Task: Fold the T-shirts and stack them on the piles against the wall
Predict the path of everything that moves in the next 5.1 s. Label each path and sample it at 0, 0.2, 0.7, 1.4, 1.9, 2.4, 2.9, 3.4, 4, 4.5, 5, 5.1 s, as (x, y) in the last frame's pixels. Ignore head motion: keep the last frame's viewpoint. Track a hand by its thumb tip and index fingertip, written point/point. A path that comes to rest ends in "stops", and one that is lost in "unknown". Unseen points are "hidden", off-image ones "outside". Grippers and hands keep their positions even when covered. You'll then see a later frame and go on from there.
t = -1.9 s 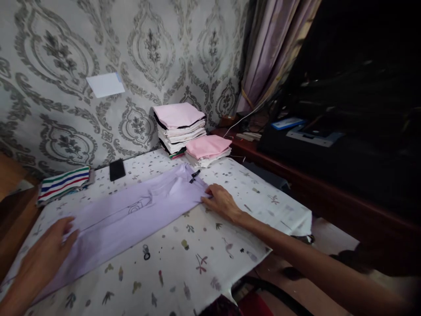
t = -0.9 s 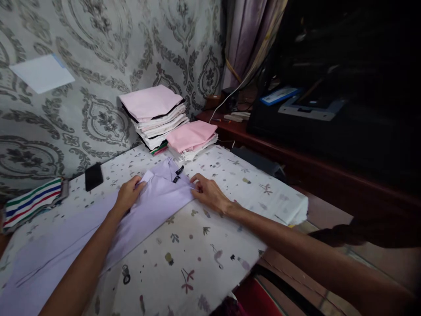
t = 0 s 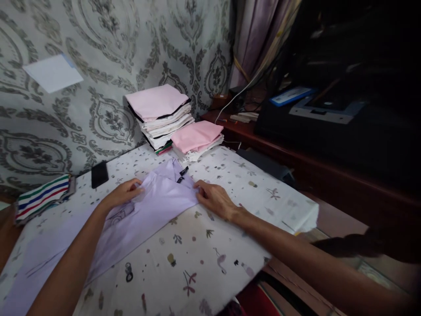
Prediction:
lavender T-shirt: (118, 224) (116, 224) (112, 221) (114, 229) (112, 228) (111, 229) (121, 220) (117, 223) (113, 226) (115, 223) (114, 224) (116, 220)
left hand: (144, 188)/(143, 188) (139, 194)/(140, 189) (162, 190)/(164, 179) (180, 209)/(186, 203) (187, 214)/(192, 201) (164, 235)/(171, 226) (120, 222)/(122, 218) (85, 250)/(84, 250) outside (9, 295)/(10, 294) (29, 284)/(34, 263) (50, 277)/(52, 255)
right hand: (199, 194)/(193, 189) (200, 194)/(193, 189) (199, 192)/(193, 189) (196, 194)/(199, 199) (198, 191)/(193, 188) (189, 200)/(182, 198) (151, 208)/(147, 205) (134, 221)/(128, 209) (133, 221)/(123, 208) stops

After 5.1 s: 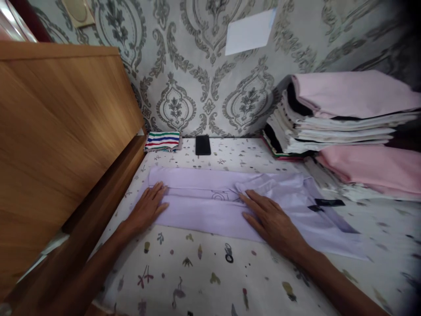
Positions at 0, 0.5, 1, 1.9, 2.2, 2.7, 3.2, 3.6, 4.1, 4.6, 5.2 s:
lavender T-shirt: (229, 201) (225, 203) (216, 204) (229, 195) (223, 203) (214, 200) (253, 214) (255, 209) (254, 206) (249, 206) (256, 210)
left hand: (167, 203)/(167, 188) (165, 185)/(160, 173) (158, 166)/(158, 168) (153, 167)/(150, 171) (153, 170)/(150, 172) unknown
right hand: (245, 213)/(238, 195) (247, 213)/(242, 191) (262, 195)/(254, 181) (206, 213)/(200, 209) (137, 239)/(141, 228) (133, 221)/(134, 216) (211, 224)/(216, 219) (245, 233)/(248, 235) (245, 233)/(254, 235) (246, 235)/(245, 232) (242, 228)/(237, 221)

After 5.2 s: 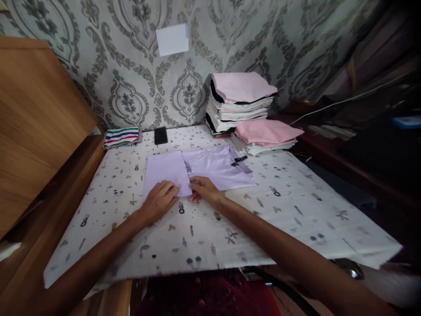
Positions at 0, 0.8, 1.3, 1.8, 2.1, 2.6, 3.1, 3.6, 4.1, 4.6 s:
lavender T-shirt: (194, 171) (192, 174) (189, 174) (191, 176) (191, 175) (190, 179) (195, 169) (200, 170) (193, 172) (192, 172)
left hand: (178, 197)/(177, 194) (180, 194)/(182, 196) (161, 165)/(166, 163) (155, 152)/(153, 156) (154, 152)/(151, 156) (161, 168)/(162, 161) (146, 170)/(142, 166) (153, 168)/(149, 169) (171, 153)/(173, 151) (178, 152)/(179, 153)
right hand: (187, 186)/(184, 183) (185, 158)/(183, 157) (175, 150)/(173, 149) (178, 151)/(176, 149) (178, 151)/(176, 151) (174, 154)/(171, 151) (172, 163)/(168, 157) (185, 159)/(179, 156) (196, 190)/(198, 187) (188, 187)/(190, 187)

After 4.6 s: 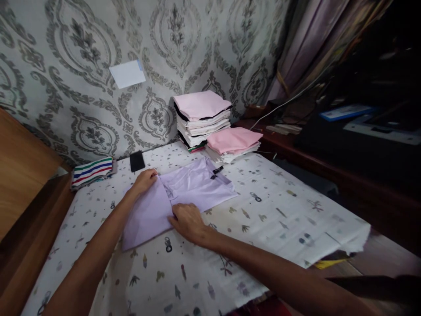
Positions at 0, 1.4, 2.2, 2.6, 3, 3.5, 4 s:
lavender T-shirt: (173, 197) (175, 197) (175, 196) (183, 200) (192, 187) (204, 188) (205, 189)
left hand: (155, 178)/(157, 178) (157, 178)/(158, 176) (123, 210)/(119, 206) unknown
right hand: (169, 217)/(173, 216) (174, 213)/(176, 217) (155, 198)/(150, 191) (185, 163)/(172, 168) (200, 176)/(198, 167) (220, 171)/(218, 162) (229, 182)/(223, 174)

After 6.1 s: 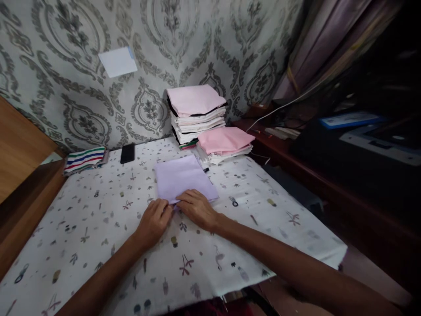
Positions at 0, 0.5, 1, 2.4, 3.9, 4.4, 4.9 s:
lavender T-shirt: (184, 180) (184, 180) (185, 181) (167, 196) (199, 95) (191, 97) (191, 97)
left hand: (172, 210)/(173, 209) (171, 212)/(172, 218) (168, 171)/(166, 164) (149, 200)/(146, 197) (133, 151)/(135, 145) (84, 163)/(88, 162) (80, 163)/(83, 163)
right hand: (178, 203)/(177, 208) (177, 211)/(176, 211) (172, 212)/(170, 211) (178, 172)/(178, 169) (188, 107)/(186, 105) (158, 153)/(157, 152) (120, 182)/(119, 183)

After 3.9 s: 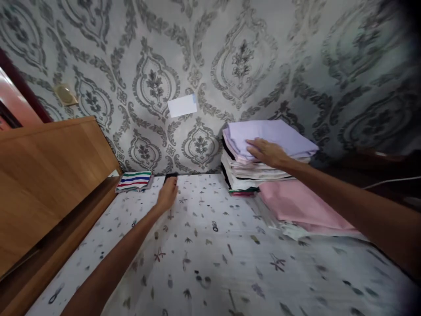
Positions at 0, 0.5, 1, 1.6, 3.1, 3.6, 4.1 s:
lavender T-shirt: (270, 138) (258, 140) stops
multicolor striped T-shirt: (134, 181) (135, 179) (132, 178) (128, 180) (161, 282) (154, 296) (154, 292)
left hand: (176, 186)/(180, 180) (132, 185)/(135, 184) (129, 184)/(131, 184) (135, 184)/(138, 186) (92, 222)/(96, 220) (131, 245)/(136, 239) (123, 228)/(128, 226)
right hand: (250, 149)/(247, 146) (209, 208)/(206, 204) (158, 233)/(157, 230) (149, 256)/(147, 250) unknown

